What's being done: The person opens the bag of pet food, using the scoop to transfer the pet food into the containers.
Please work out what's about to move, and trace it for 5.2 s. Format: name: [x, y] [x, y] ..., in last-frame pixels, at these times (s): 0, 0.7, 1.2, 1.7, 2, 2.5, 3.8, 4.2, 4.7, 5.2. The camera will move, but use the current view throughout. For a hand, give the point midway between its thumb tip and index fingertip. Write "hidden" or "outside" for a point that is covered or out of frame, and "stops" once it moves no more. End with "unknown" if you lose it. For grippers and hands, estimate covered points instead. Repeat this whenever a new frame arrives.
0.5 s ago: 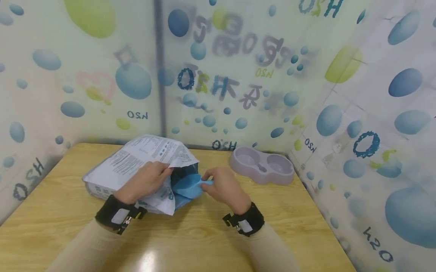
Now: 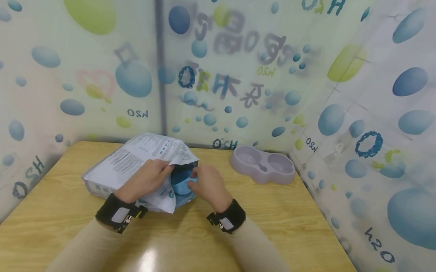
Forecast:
blue plastic scoop: [183, 186] [180, 183] [181, 182] [182, 180] [184, 181] [190, 181] [219, 169] [241, 160] [255, 156] [258, 156]
right hand: [186, 181] [182, 181] [185, 188] [189, 193] [192, 193] [204, 191] [232, 178] [251, 169] [265, 161] [267, 158]

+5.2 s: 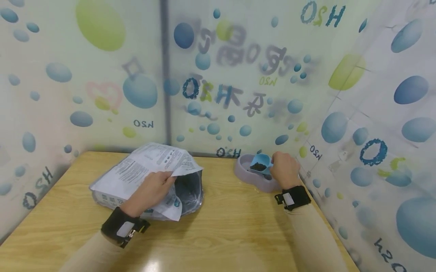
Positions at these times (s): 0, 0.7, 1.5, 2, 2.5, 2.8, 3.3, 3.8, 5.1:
blue plastic scoop: [262, 164] [262, 162] [253, 161] [227, 182] [204, 196] [198, 197] [191, 195] [186, 192] [185, 189]
right hand: [271, 166] [272, 164] [263, 168] [241, 188] [217, 198] [204, 196] [196, 190] [187, 187] [188, 191]

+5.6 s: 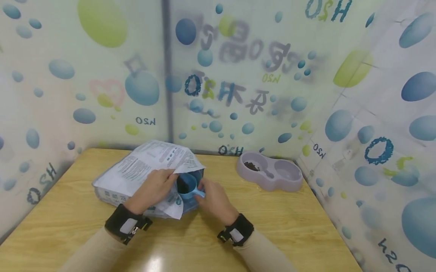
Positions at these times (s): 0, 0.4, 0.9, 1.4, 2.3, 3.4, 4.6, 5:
blue plastic scoop: [187, 187] [188, 187] [191, 189] [193, 189] [198, 188] [218, 185] [242, 165] [248, 164]
right hand: [193, 195] [196, 196] [199, 197] [203, 198] [211, 195] [231, 192] [252, 176] [258, 173]

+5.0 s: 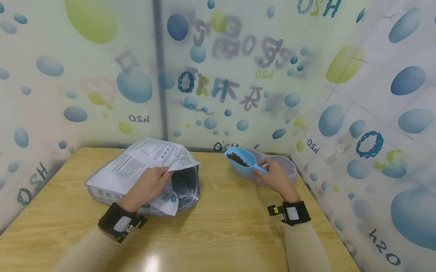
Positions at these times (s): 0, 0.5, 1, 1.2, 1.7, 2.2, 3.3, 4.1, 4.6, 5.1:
blue plastic scoop: [243, 160] [252, 161] [256, 161] [257, 161] [259, 160] [260, 158] [262, 155] [238, 164] [224, 177] [207, 186]
right hand: [253, 169] [261, 168] [263, 166] [264, 166] [266, 164] [267, 163] [269, 155] [247, 168] [235, 180] [220, 187]

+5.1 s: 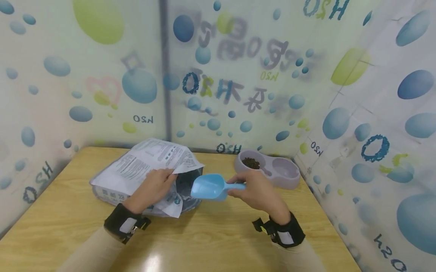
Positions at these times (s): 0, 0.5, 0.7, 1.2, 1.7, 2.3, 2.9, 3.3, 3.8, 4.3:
blue plastic scoop: [211, 187] [198, 190] [196, 190] [190, 188] [185, 185] [185, 181] [187, 184] stops
right hand: [224, 189] [208, 189] [203, 187] [194, 183] [187, 182] [187, 181] [193, 191] [194, 193] [193, 193] [198, 193]

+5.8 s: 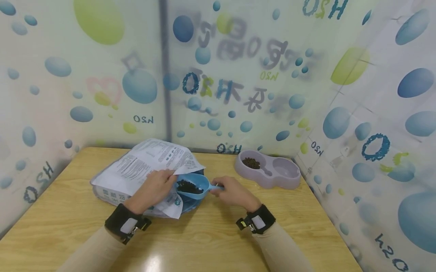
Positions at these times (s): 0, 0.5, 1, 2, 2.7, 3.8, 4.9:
blue plastic scoop: [194, 186] [196, 186] [201, 186] [218, 174] [229, 163] [255, 161] [266, 155]
right hand: [207, 192] [212, 190] [217, 188] [231, 177] [241, 171] [265, 170] [273, 157]

